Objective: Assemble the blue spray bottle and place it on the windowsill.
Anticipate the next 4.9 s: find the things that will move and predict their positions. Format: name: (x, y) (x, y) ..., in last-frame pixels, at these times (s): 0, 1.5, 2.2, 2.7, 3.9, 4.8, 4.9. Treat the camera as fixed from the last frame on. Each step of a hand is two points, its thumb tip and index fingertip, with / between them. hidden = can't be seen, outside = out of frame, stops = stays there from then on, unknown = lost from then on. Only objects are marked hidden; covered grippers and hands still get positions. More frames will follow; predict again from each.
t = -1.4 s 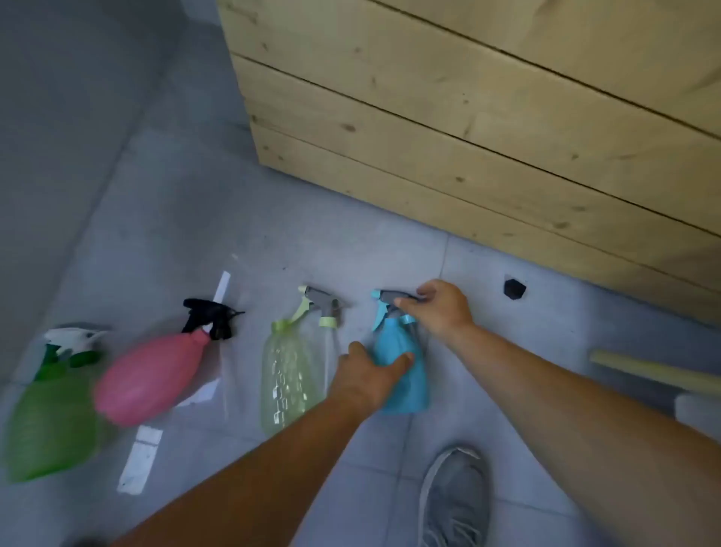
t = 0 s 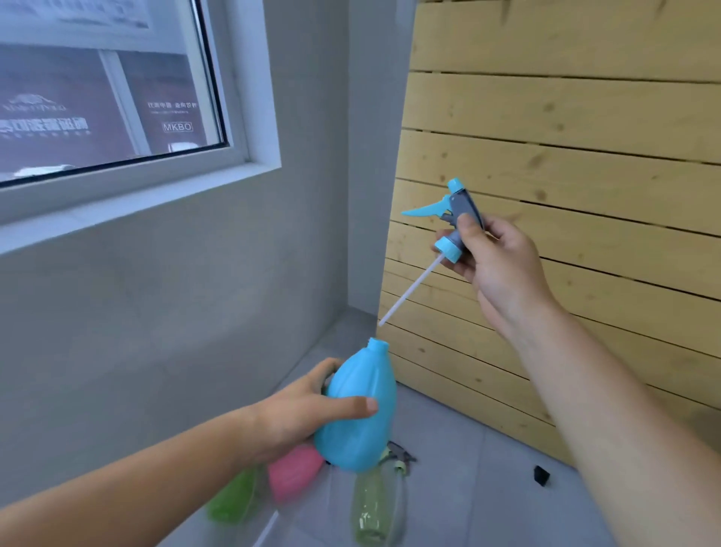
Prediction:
blue bottle body: (360, 408) (360, 397) (374, 387) (384, 380) (371, 380) (311, 315) (300, 309)
blue and gray spray head: (456, 212) (383, 299) (376, 296) (381, 289) (372, 285) (295, 230) (283, 221)
left hand: (378, 413)/(365, 382) (375, 381)/(380, 372) (402, 387)/(389, 380) (381, 367)/(389, 359) (371, 359)/(381, 358) (313, 304)/(315, 305) (295, 296)/(304, 296)
right hand: (464, 217)/(453, 221) (386, 330)/(378, 300) (380, 321)/(378, 313) (388, 311)/(386, 301) (382, 306)/(380, 296) (336, 316)/(335, 297) (323, 312)/(319, 290)

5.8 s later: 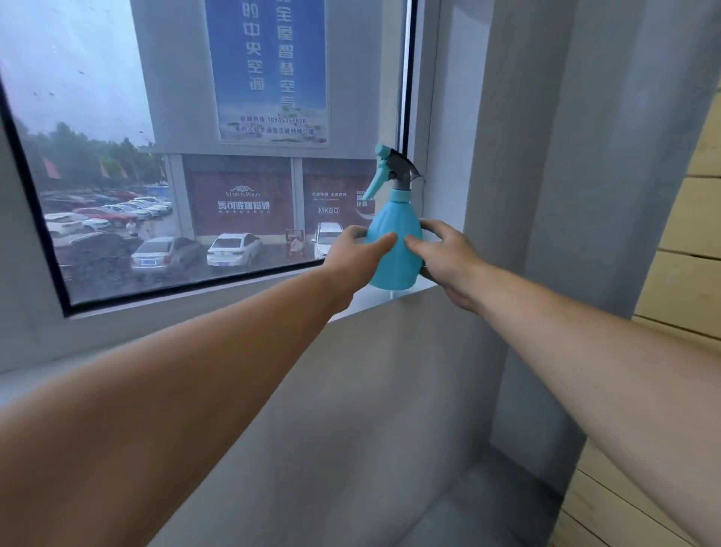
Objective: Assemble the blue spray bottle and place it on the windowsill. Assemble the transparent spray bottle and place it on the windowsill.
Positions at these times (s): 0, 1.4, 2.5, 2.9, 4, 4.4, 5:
blue and gray spray head: (395, 167) (392, 191) stops
left hand: (396, 233)/(376, 233) (489, 434)/(472, 443) outside outside outside outside outside
right hand: (403, 233)/(407, 221) (548, 492)/(545, 477) outside outside outside outside outside

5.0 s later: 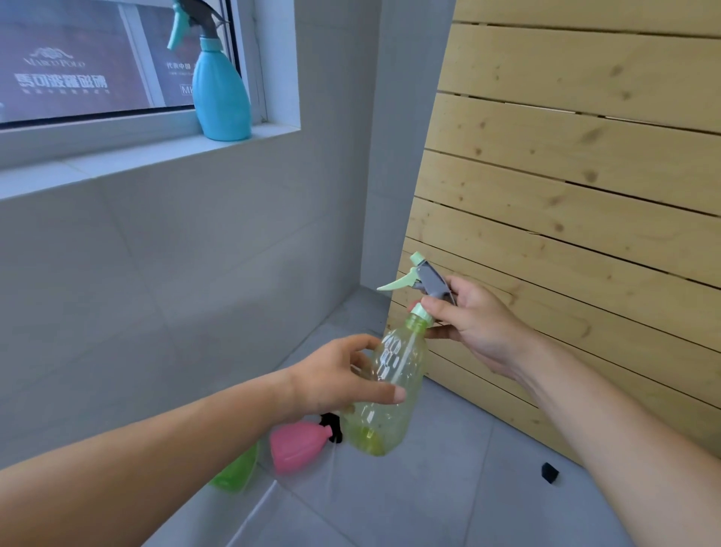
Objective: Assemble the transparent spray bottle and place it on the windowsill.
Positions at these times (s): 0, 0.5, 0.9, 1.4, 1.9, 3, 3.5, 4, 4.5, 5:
transparent bottle body: (389, 386) (387, 393) (384, 396) (385, 394) (394, 404) (387, 368) (370, 355) (279, 249) (142, 91) (143, 92)
pale green and gray spray head: (427, 282) (419, 285) (415, 288) (417, 285) (423, 291) (406, 252) (380, 240) (237, 122) outside outside
left hand: (405, 397)/(392, 360) (407, 398)/(396, 366) (405, 400)/(392, 364) (408, 397)/(394, 363) (419, 408)/(404, 373) (418, 358)/(399, 344) (387, 326)/(385, 325) (255, 229)/(271, 219) (120, 65)/(120, 64) (118, 77)/(119, 72)
right hand: (421, 301)/(414, 291) (408, 313)/(408, 293) (399, 311)/(401, 296) (402, 311)/(401, 300) (401, 311)/(406, 306) (411, 281)/(396, 280) (404, 278)/(384, 284) (282, 235)/(285, 209) (134, 62)/(147, 42) (132, 75)/(151, 55)

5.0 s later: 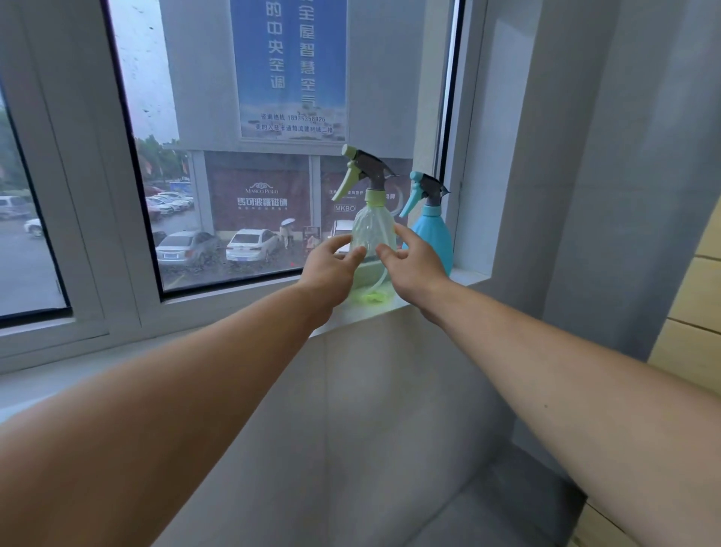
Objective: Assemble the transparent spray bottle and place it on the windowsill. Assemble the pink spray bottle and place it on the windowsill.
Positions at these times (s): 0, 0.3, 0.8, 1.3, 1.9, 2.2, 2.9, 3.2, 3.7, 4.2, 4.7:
left hand: (364, 245)/(360, 238) (366, 247)/(358, 236) (374, 253)/(342, 242) (502, 540)/(472, 523) outside outside outside outside outside outside outside
right hand: (375, 244)/(387, 224) (378, 252)/(395, 225) (415, 271)/(424, 254) outside outside outside outside outside outside outside outside

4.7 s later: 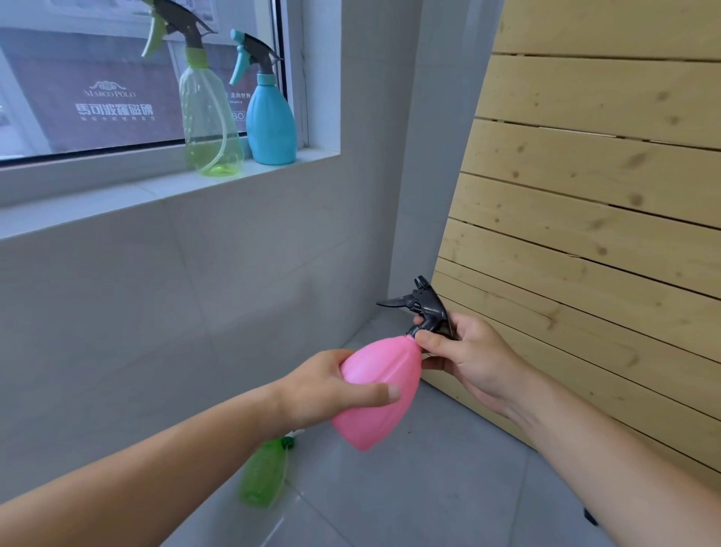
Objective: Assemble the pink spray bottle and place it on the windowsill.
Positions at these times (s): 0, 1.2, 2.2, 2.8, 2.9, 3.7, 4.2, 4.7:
pink bottle body: (377, 390) (390, 397) (398, 408) (387, 397) (388, 402) (384, 382) (372, 387) (368, 372)
black spray head: (425, 306) (410, 308) (407, 314) (405, 302) (402, 304) (400, 285) (392, 281) (392, 272)
left hand: (395, 392)/(389, 369) (417, 405)/(395, 373) (413, 399)/(400, 380) (396, 371)/(396, 374) (403, 381)/(396, 376) (408, 367)/(386, 352) (388, 358)/(392, 353) (394, 347)/(384, 341)
right hand: (412, 336)/(412, 326) (404, 327)/(403, 336) (402, 331)/(402, 343) (404, 325)/(402, 336) (403, 328)/(399, 336) (402, 312)/(391, 314) (399, 310)/(380, 313) (397, 302)/(384, 304)

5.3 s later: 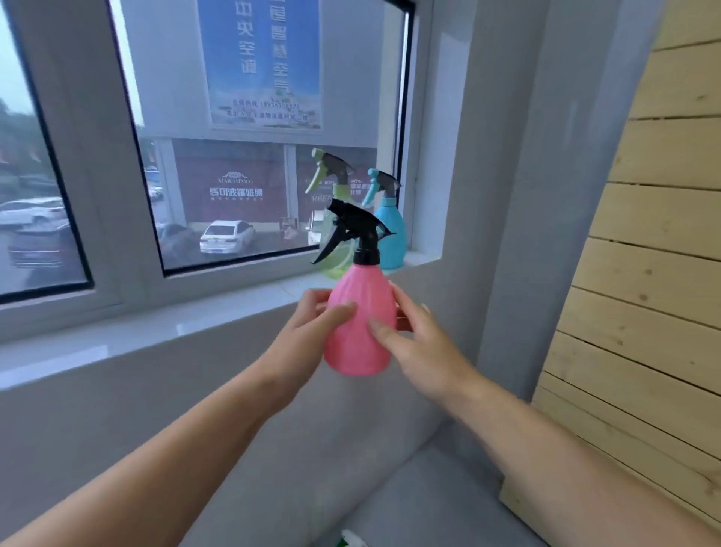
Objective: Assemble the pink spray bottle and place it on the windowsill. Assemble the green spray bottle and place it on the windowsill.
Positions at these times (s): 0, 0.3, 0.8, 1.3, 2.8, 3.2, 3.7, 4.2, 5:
pink bottle body: (359, 320) (288, 254) (274, 255) (279, 254) hidden hidden hidden (293, 263) (293, 263)
black spray head: (357, 226) (270, 166) (254, 182) (259, 184) hidden hidden hidden (283, 203) (283, 203)
white and green spray head: (351, 539) (351, 539) (351, 539) (351, 539) (351, 539) (347, 545) (411, 505) (590, 430) (577, 464)
left hand: (353, 306)/(348, 302) (279, 242)/(284, 236) (266, 246)/(263, 239) (272, 251)/(258, 236) outside outside outside/(367, 540) outside/(437, 510) outside/(499, 543)
right hand: (365, 315)/(371, 280) (292, 245)/(309, 210) (273, 248)/(292, 219) (272, 248)/(308, 216) (362, 539)/(374, 538) (344, 546)/outside (414, 509)/(417, 512) (598, 443)/(588, 440) (584, 480)/(571, 474)

